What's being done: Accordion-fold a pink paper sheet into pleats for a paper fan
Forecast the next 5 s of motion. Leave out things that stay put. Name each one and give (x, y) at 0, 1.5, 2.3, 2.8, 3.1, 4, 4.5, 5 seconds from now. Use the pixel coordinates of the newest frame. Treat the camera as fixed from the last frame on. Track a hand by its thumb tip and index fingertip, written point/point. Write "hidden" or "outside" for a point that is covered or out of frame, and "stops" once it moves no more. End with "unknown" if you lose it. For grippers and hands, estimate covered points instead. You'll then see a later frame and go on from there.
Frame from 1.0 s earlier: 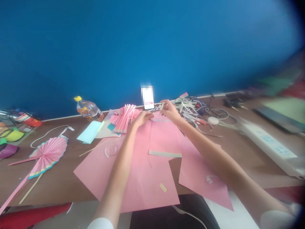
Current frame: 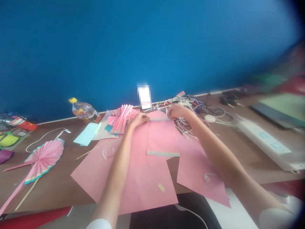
thin pale green paper strip: (159, 119) (154, 117) (149, 115) (153, 114) (152, 114) (154, 120) stops
left hand: (150, 118)/(149, 121) (143, 128)/(142, 124) (139, 112)/(140, 114) (154, 116)/(155, 116) (150, 116)/(149, 116) (143, 125)/(142, 126) stops
right hand: (171, 118)/(170, 118) (167, 110)/(164, 109) (164, 123)/(162, 124) (159, 116)/(154, 113) (159, 116)/(157, 116) (166, 117)/(164, 117) (168, 119)/(164, 119) (168, 119)/(164, 119)

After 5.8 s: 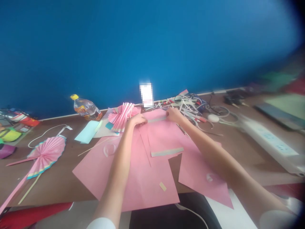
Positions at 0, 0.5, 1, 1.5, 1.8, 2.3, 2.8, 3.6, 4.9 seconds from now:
small pink paper sheet with green edging: (163, 135) (163, 135) (164, 136) (164, 136) (168, 133) (169, 131) (166, 137) (164, 132) (168, 129)
thin pale green paper strip: (157, 119) (157, 119) (158, 118) (160, 117) (161, 115) (161, 114) (160, 117) hidden hidden
dark-handled scissors: hidden hidden hidden hidden hidden hidden hidden (172, 112) (177, 105)
left hand: (147, 123)/(144, 124) (146, 121)/(146, 118) (161, 121)/(161, 117) (157, 119)/(156, 120) (158, 119)/(156, 120) (153, 118)/(152, 120) (160, 118)/(159, 120) (158, 114)/(157, 115) (156, 110)/(156, 113)
right hand: (170, 118)/(167, 117) (172, 114)/(168, 114) (166, 118)/(164, 118) (168, 115)/(165, 113) (166, 116)/(163, 112) (169, 114)/(166, 112) (163, 117)/(162, 117) (179, 114)/(174, 111) (180, 109)/(175, 106)

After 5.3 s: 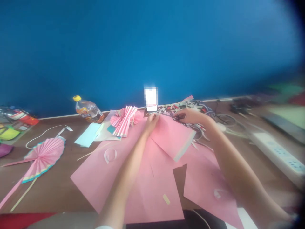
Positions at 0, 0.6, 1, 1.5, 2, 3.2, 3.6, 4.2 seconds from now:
dark-handled scissors: (180, 114) (177, 116) (175, 117) (174, 117) (172, 118) (171, 117) stops

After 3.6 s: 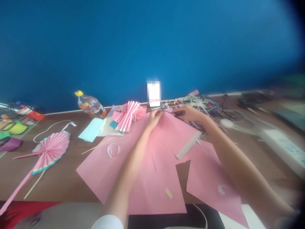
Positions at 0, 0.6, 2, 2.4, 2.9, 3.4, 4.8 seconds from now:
dark-handled scissors: (174, 112) (175, 111) (175, 113) (174, 113) (174, 114) (174, 114) (177, 104)
right hand: (177, 117)/(171, 114) (179, 115)/(172, 112) (180, 116)/(173, 114) (180, 117)/(172, 114) (180, 117)/(173, 114) (181, 117)/(173, 114) (177, 111)/(175, 106)

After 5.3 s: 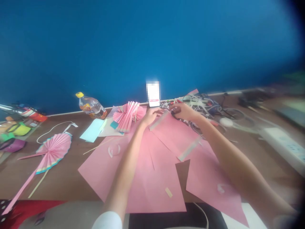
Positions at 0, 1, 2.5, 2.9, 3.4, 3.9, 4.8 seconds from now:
small pink paper sheet with green edging: (174, 134) (177, 127) (162, 130) (162, 130) stops
thin pale green paper strip: (159, 120) (166, 108) hidden hidden hidden hidden hidden
dark-handled scissors: (174, 109) (181, 104) (172, 112) stops
left hand: (156, 115)/(165, 111) (158, 118)/(161, 116) (157, 108)/(158, 109) stops
right hand: (175, 116)/(170, 111) (181, 109)/(181, 105) (176, 118)/(168, 114) stops

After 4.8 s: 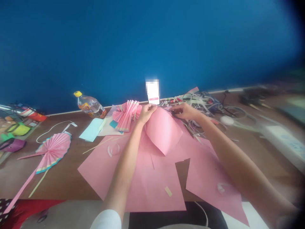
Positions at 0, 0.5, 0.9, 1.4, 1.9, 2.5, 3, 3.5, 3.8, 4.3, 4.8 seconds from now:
small pink paper sheet with green edging: (164, 130) (164, 130) (163, 129) (160, 131) (173, 142) stops
thin pale green paper strip: hidden hidden hidden (162, 114) (167, 122) stops
dark-handled scissors: (173, 111) (174, 109) (175, 105) (176, 102) (170, 109) (170, 111) (170, 109) (169, 111) (167, 111) stops
left hand: (158, 106)/(157, 108) (157, 106)/(157, 108) (155, 106)/(156, 106) (151, 110)/(151, 113) (154, 106)/(155, 106) (153, 108)/(152, 109) (153, 107)/(155, 109) (157, 111)/(156, 113) (155, 110)/(155, 112) (151, 107)/(151, 111) (153, 107)/(154, 112)
right hand: (175, 116)/(168, 112) (174, 114)/(169, 110) (174, 112)/(171, 107) (178, 108)/(175, 104) (174, 112)/(169, 107) (174, 113)/(168, 110) (175, 111)/(169, 107) (173, 112)/(168, 107) (172, 112)/(166, 105) (173, 114)/(167, 102) (172, 114)/(165, 105)

